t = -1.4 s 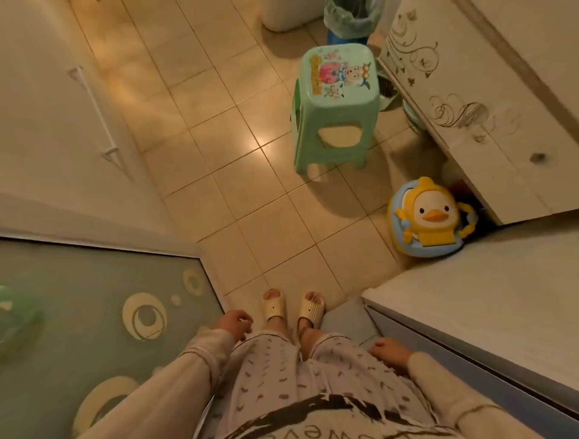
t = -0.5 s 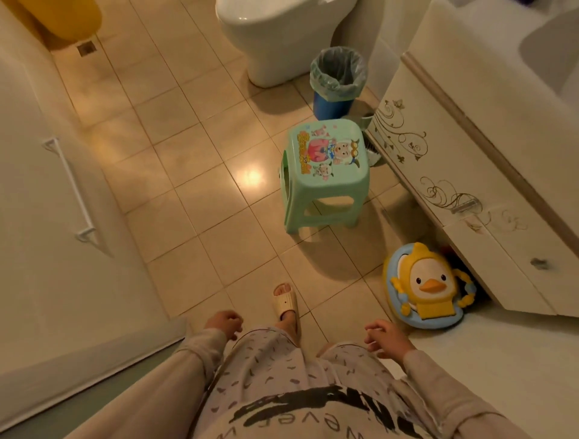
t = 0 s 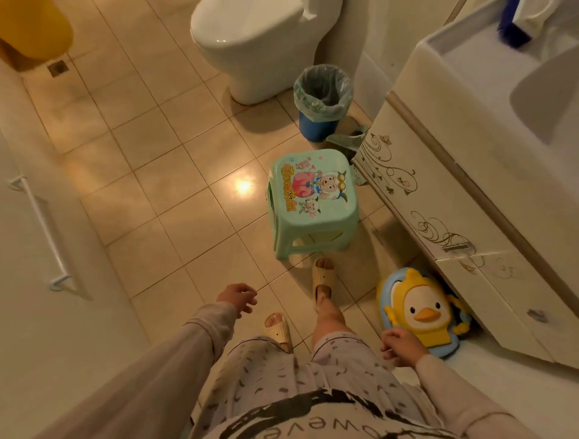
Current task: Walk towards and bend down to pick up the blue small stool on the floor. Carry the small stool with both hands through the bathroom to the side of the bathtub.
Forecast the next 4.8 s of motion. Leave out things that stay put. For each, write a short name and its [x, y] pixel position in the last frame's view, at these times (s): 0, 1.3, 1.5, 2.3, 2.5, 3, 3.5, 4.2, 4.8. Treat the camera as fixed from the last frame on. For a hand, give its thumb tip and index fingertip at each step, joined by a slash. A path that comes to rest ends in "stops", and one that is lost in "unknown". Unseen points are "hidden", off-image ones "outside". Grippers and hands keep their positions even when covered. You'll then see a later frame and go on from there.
light blue-green plastic stool with cartoon print: [314, 195] [314, 195] [314, 195] [307, 196] [296, 187] [237, 168] [161, 148] [119, 97] [79, 40]
left hand: [250, 295]/[257, 294] [274, 192]/[272, 203] [275, 180]/[274, 193] [273, 186]/[270, 199] [258, 182]/[258, 195] [187, 180]/[188, 186] [91, 156]/[105, 169] [49, 94]/[59, 110] [4, 24]/[13, 46]
right hand: [385, 339]/[382, 343] [355, 180]/[354, 184] [349, 172]/[344, 183] [338, 168]/[335, 175] [329, 155]/[328, 163] [269, 123]/[272, 135] [173, 98]/[186, 109] [133, 51]/[141, 61] outside/[101, 6]

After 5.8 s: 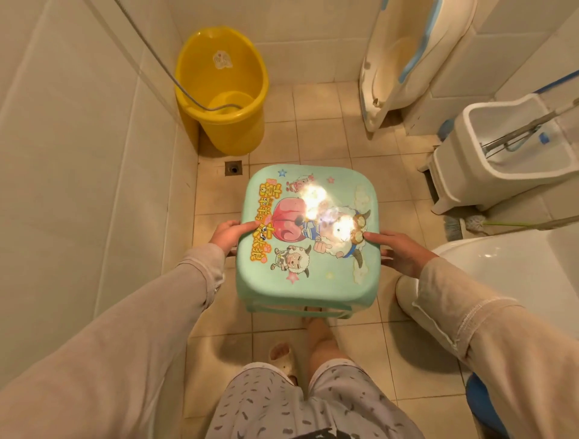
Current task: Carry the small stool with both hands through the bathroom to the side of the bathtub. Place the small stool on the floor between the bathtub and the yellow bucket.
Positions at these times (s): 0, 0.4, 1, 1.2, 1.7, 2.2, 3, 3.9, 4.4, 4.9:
light blue-green plastic stool with cartoon print: [308, 234] [331, 162] [351, 98] [351, 70] [350, 26] outside outside [336, 33] [336, 44] [341, 34]
left hand: [260, 225]/[253, 225] [288, 152]/[275, 157] [316, 83]/[301, 92] [316, 58]/[304, 71] [318, 15]/[307, 26] outside outside [315, 31]/[308, 40] [316, 42]/[309, 49] [320, 28]/[319, 40]
right hand: [360, 236]/[357, 236] [377, 152]/[374, 161] [394, 93]/[390, 103] [391, 62]/[390, 70] [386, 24]/[385, 29] outside outside [359, 30]/[357, 29] [358, 39]/[356, 43] [363, 24]/[360, 29]

